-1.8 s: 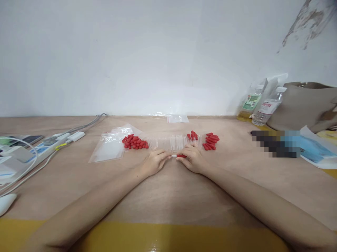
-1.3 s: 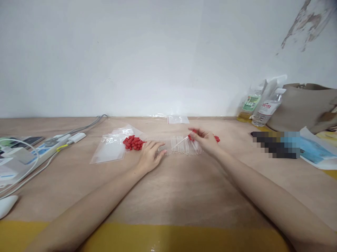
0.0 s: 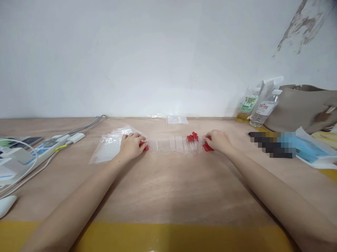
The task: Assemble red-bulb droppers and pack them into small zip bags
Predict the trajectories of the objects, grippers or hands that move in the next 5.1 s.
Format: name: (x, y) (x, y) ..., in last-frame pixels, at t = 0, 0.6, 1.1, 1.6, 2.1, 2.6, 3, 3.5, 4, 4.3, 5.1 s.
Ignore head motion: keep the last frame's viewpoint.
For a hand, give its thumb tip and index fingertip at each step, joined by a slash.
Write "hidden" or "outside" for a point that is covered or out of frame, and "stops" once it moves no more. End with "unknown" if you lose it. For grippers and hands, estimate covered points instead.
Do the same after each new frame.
red rubber bulb: hidden hidden (163, 148) (168, 152) (167, 154) (169, 159) (170, 159) (178, 144) (191, 134) stops
clear glass dropper tube: hidden hidden (205, 131) (180, 152) (178, 155) (178, 159) (179, 160) (186, 148) (193, 142) hidden hidden
left hand: (146, 142)/(145, 144) (144, 140)/(142, 146) (161, 148)/(162, 149) (169, 156)/(172, 153) (171, 156)/(172, 155) (173, 160)/(174, 160) (174, 161)/(174, 161) (165, 153)/(164, 143) (148, 144)/(145, 144) (146, 143)/(144, 146) (154, 144)/(154, 143)
right hand: (206, 138)/(207, 140) (200, 138)/(205, 138) (202, 131)/(205, 137) (185, 156)/(181, 154) (183, 158)/(180, 159) (183, 158)/(180, 159) (181, 159)/(178, 161) (187, 148)/(188, 152) (191, 138)/(194, 141) (204, 136)/(207, 138) (201, 143)/(202, 145)

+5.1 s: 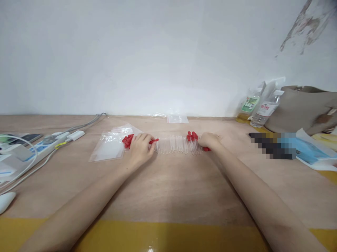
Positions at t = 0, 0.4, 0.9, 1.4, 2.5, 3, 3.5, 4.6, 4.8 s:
red rubber bulb: (154, 141) (168, 151) (169, 152) (168, 153) (171, 160) (201, 132) (200, 138) hidden hidden
clear glass dropper tube: hidden (198, 127) (181, 154) (178, 156) (178, 160) (204, 138) (201, 145) hidden hidden
clear glass dropper tube: hidden hidden hidden hidden hidden hidden hidden (199, 131) (185, 145)
left hand: (154, 142)/(154, 141) (167, 154)/(170, 150) (170, 155)/(171, 152) (170, 155)/(172, 154) (174, 162)/(176, 161) (148, 141)/(145, 138) (142, 142)/(142, 145) (149, 147)/(147, 147) (148, 142)/(147, 145)
right hand: (201, 143)/(202, 145) (197, 131)/(199, 136) (185, 156)/(180, 154) (182, 160)/(179, 159) (180, 160)/(180, 166) (204, 136)/(206, 142) (205, 144)/(204, 144) (200, 134)/(201, 137) (189, 147)/(187, 146)

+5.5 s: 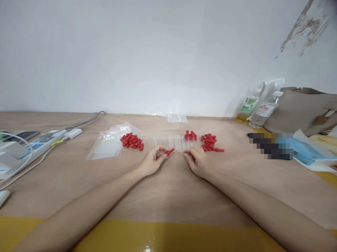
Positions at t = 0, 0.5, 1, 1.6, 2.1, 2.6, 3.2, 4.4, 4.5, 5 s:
red rubber bulb: (170, 151) (166, 152) (167, 153) (169, 157) (169, 159) (170, 159) (198, 135) hidden hidden hidden
clear glass dropper tube: (181, 151) (177, 154) (177, 155) (178, 158) (178, 159) (177, 160) (201, 141) hidden hidden hidden
left hand: (169, 155)/(167, 152) (171, 156)/(171, 152) (170, 156)/(171, 154) (171, 159)/(173, 159) (173, 161)/(173, 160) (173, 161)/(175, 160) (169, 158)/(172, 148) (170, 159)/(172, 155) stops
right hand: (186, 154)/(184, 155) (182, 158)/(179, 157) (182, 159)/(179, 158) (185, 158)/(179, 157) (183, 159)/(181, 161) (179, 160)/(178, 162) (202, 138)/(202, 138) (197, 146)/(197, 147) (198, 147)/(197, 148) (194, 144)/(195, 144)

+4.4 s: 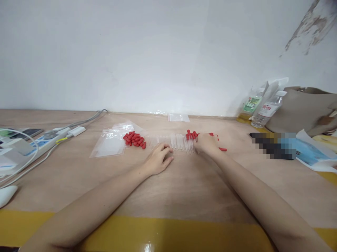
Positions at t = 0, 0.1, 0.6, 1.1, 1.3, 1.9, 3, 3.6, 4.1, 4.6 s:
red rubber bulb: hidden hidden hidden hidden hidden (139, 139) (167, 154) (169, 151) (169, 157) (170, 158)
clear glass dropper tube: hidden hidden hidden (196, 129) (188, 140) (180, 149) (179, 154) (179, 153) (179, 157) (179, 159)
left hand: (172, 157)/(174, 153) (172, 157)/(174, 153) (172, 157)/(174, 153) (150, 138)/(150, 139) (146, 140)/(144, 140) (141, 141)/(138, 142) (171, 154)/(171, 155) (171, 153)/(172, 153) (174, 158)/(174, 159) (175, 161)/(176, 160)
right hand: (199, 145)/(199, 146) (200, 146)/(199, 147) (196, 143)/(197, 143) (196, 135)/(197, 139) (189, 142)/(187, 138) (188, 153)/(186, 152) (185, 155)/(182, 154) (183, 157)/(181, 157) (185, 156)/(182, 157) (181, 158)/(179, 160)

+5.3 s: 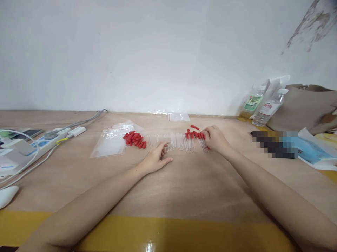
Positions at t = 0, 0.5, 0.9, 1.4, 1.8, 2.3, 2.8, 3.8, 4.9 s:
red rubber bulb: (195, 127) (200, 134) hidden hidden hidden hidden hidden hidden hidden
red rubber bulb: hidden hidden hidden (144, 143) (164, 147) (169, 150) (167, 151) (170, 158) (198, 135)
clear glass dropper tube: hidden hidden hidden hidden (186, 136) (180, 149) (178, 153) (179, 158) hidden
left hand: (172, 159)/(170, 143) (172, 159)/(173, 148) (172, 159)/(172, 149) (147, 145)/(142, 146) (160, 148)/(161, 148) (168, 153)/(172, 150) (171, 152)/(172, 152) (175, 160)/(177, 161) (171, 157)/(173, 147)
right hand: (204, 132)/(201, 135) (200, 139)/(202, 141) (196, 141)/(198, 145) (198, 140)/(199, 144) (190, 137)/(188, 136) (187, 153)/(183, 151) (182, 157)/(180, 156) (181, 157)/(182, 162) (197, 139)/(198, 142)

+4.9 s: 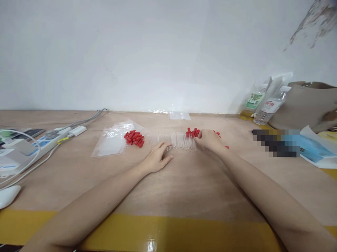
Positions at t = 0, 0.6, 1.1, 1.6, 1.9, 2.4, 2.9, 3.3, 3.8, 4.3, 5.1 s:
red rubber bulb: hidden hidden (139, 135) (135, 133) (165, 142) (171, 147) (169, 148) (171, 152) (172, 156) (202, 126) (201, 131)
clear glass dropper tube: hidden hidden (181, 156) (180, 155) (183, 148) (181, 148) (179, 150) (180, 153) (181, 156) (207, 133) hidden
left hand: (172, 156)/(174, 146) (170, 153)/(170, 144) (142, 135)/(140, 134) (138, 132)/(136, 132) (164, 143)/(164, 140) (172, 150)/(173, 148) (173, 151)/(174, 150) (174, 154)/(175, 153) (176, 158)/(177, 157) (172, 156)/(173, 145) (172, 156)/(173, 152)
right hand: (199, 138)/(200, 141) (197, 140)/(199, 142) (188, 158)/(192, 161) (183, 156)/(185, 159) (187, 151)/(185, 148) (184, 152)/(181, 149) (183, 153)/(178, 151) (184, 153)/(180, 152) (182, 155)/(179, 158) (205, 132)/(206, 135) (196, 141)/(194, 143)

